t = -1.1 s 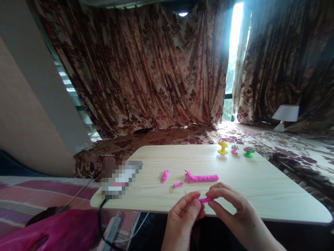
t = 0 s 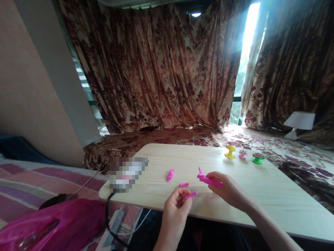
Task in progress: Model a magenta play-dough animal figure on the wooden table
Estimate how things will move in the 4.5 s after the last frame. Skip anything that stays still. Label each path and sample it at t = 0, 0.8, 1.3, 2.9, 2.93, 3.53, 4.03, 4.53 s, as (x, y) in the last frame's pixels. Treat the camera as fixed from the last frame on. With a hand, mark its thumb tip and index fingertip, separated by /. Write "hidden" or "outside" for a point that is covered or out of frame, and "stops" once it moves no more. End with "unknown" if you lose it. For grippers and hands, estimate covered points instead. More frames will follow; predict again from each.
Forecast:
magenta play-dough animal figure: (208, 181) (208, 180) (204, 179) (204, 179) (204, 179) (209, 174) (208, 173) (204, 175)
smooth magenta play-dough leg roll: (190, 196) (199, 185) (199, 185) hidden hidden (203, 182) (204, 180) hidden
thin magenta play-dough leg roll: (184, 185) (184, 185) (184, 185) (184, 185) (184, 185) (184, 185) (195, 185) (197, 184)
left hand: (194, 196)/(192, 195) (199, 187)/(201, 183) (200, 185)/(203, 187) (203, 185)/(207, 181) (203, 185)/(207, 181) (184, 176)/(187, 175) (195, 186)/(198, 187) (198, 183)/(201, 183)
right hand: (211, 185)/(205, 181) (211, 187)/(204, 181) (206, 184)/(203, 186) (208, 183)/(205, 190) (208, 184)/(205, 191) (212, 178)/(209, 183) (212, 178)/(210, 182) (208, 177)/(207, 185)

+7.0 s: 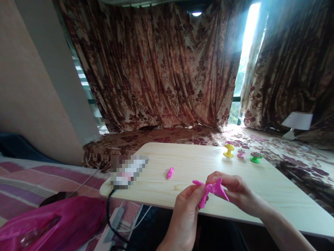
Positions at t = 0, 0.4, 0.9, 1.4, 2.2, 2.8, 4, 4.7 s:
magenta play-dough animal figure: (215, 189) (207, 165) (205, 168) (203, 170) (209, 175) (211, 174) (205, 196) (208, 195)
left hand: (205, 186)/(208, 191) (186, 179)/(187, 177) (186, 181)/(187, 179) (186, 181)/(187, 179) (190, 171)/(191, 163) (192, 178)/(194, 175) (206, 199)/(204, 187) (214, 201)/(214, 193)
right hand: (216, 190)/(212, 196) (208, 168)/(207, 170) unknown

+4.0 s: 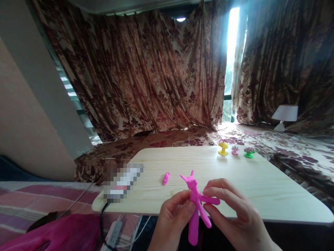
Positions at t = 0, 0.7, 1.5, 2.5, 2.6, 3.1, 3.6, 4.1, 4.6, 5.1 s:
magenta play-dough animal figure: (195, 200) (197, 199) (198, 200) (201, 203) (202, 205) (196, 200) (197, 200) (197, 200) (188, 199) (191, 201)
left hand: (196, 203)/(195, 192) (202, 205)/(203, 196) (199, 208)/(198, 196) (206, 210)/(204, 197) (207, 211)/(205, 196) (202, 202)/(200, 197) (201, 200)/(201, 201) (201, 202)/(200, 198) (184, 194)/(193, 192) (187, 196)/(193, 193)
right hand: (208, 208)/(203, 198) (210, 203)/(204, 204) (212, 209)/(207, 199) (213, 205)/(206, 206) (212, 205)/(208, 212) (212, 207)/(207, 200) (211, 207)/(204, 201) (211, 206)/(205, 202) (226, 213)/(223, 199) (214, 213)/(213, 208)

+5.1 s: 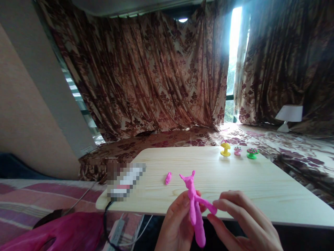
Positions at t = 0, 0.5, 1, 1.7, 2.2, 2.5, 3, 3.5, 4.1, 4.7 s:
left hand: (190, 196)/(196, 194) (191, 196)/(196, 194) (193, 198)/(198, 196) (192, 195)/(201, 197) (186, 196)/(199, 197) (187, 200)/(196, 198) (189, 208)/(197, 205) (190, 209)/(198, 203) (190, 209)/(198, 205) (188, 205)/(196, 203)
right hand: (217, 214)/(216, 208) (221, 216)/(216, 209) (214, 212)/(206, 202) (216, 213)/(204, 206) (218, 215)/(207, 210) (213, 226)/(209, 202) (214, 223)/(205, 211) (211, 224)/(206, 222) (212, 224)/(208, 219) (215, 226)/(210, 221)

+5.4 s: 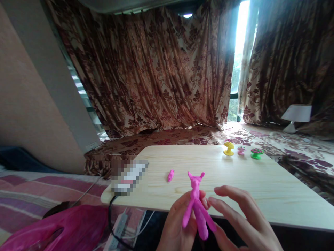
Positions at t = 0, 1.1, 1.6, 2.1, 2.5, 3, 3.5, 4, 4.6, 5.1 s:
magenta play-dough animal figure: (196, 202) (203, 204) (200, 201) (217, 193) (222, 173) (213, 173) (212, 172) (207, 172) (210, 173) (209, 175)
left hand: (191, 194)/(201, 196) (200, 197)/(208, 197) (196, 198)/(206, 193) (194, 195)/(201, 190) (182, 192)/(184, 184) (184, 192)/(187, 188) (199, 187)/(196, 181) (199, 185)/(202, 182) (189, 194)/(185, 180) (171, 191)/(171, 180)
right hand: (223, 218)/(213, 202) (220, 214)/(206, 204) (219, 211)/(212, 189) (219, 204)/(217, 197) (221, 178)/(219, 171) (216, 178)/(211, 175) (214, 178)/(210, 174) (209, 179)/(206, 178) (212, 177)/(207, 173) (211, 180)/(207, 174)

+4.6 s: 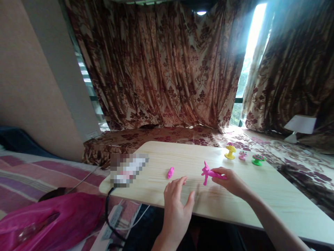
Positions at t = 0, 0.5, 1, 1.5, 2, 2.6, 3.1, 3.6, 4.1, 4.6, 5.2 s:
lump of magenta play-dough: (171, 172) (171, 172) (171, 172) (215, 218) (222, 217) (217, 221) (215, 220) (213, 217) (213, 224) (175, 187) (177, 176)
small magenta play-dough piece: hidden hidden hidden hidden hidden hidden hidden hidden hidden (241, 213) (229, 204)
left hand: (190, 193)/(187, 179) (173, 188)/(173, 177) (176, 172)/(175, 174) (226, 222)/(227, 213) (225, 219)/(227, 221) (220, 214)/(223, 213) (220, 219)/(222, 224) (215, 217)/(216, 219) (214, 222)/(211, 224) (181, 186)/(182, 184) (177, 179)/(180, 174)
right hand: (214, 178)/(209, 174) (213, 181)/(208, 175) (236, 210)/(231, 202) (226, 228)/(225, 230) (227, 223)/(223, 224) (222, 229)/(217, 219) (220, 228)/(214, 228) (222, 219)/(219, 224) (215, 225)/(212, 226) (230, 213)/(228, 206) (229, 211)/(228, 200)

